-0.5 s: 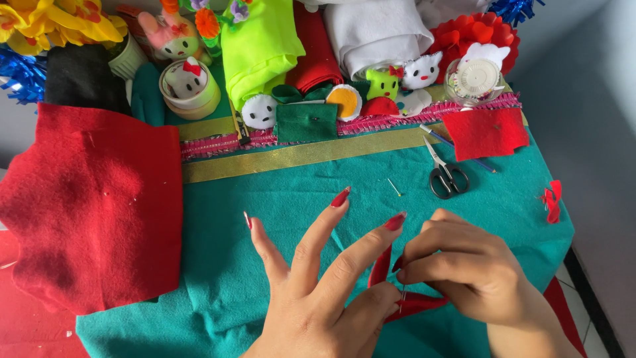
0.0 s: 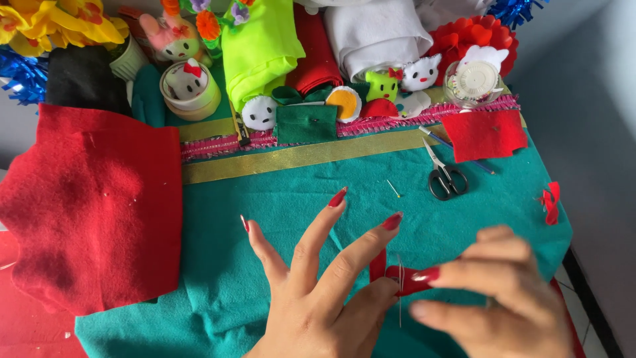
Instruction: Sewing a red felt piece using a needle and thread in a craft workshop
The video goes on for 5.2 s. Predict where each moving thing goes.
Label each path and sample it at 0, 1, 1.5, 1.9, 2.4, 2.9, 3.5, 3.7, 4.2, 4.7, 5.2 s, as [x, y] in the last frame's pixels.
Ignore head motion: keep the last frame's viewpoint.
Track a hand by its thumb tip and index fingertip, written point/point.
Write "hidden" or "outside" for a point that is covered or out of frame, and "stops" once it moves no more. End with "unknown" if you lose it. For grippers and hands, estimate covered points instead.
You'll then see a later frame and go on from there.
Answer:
small red felt petal piece: [396, 277] [389, 272] [396, 268] [400, 264] [398, 265] [399, 263] [399, 257] [402, 256] [389, 265] [399, 277] [406, 283]
sewing needle with white thread: [400, 273] [403, 303] [405, 317] [405, 313] [405, 315] [405, 314] [402, 311] [399, 308] [401, 293] [403, 277] [480, 261]
left hand: [393, 275]/[383, 302] [380, 283]/[378, 299] [389, 280]/[387, 298] [383, 282]/[385, 300] [381, 282]/[385, 304] [379, 272]/[384, 304] [383, 270]/[389, 296] [377, 263]/[396, 253] [366, 271]/[370, 303] [386, 269]/[389, 290] [387, 278]/[400, 288]
right hand: [430, 302]/[420, 306] [426, 337]/[413, 348] [410, 312]/[404, 305] [404, 304]/[402, 295] [406, 307]/[404, 300] [408, 301]/[406, 297] [404, 296]/[404, 301] [404, 298]/[415, 301] [383, 328]/[422, 333] [413, 288]/[404, 282] [461, 268]/[453, 263]

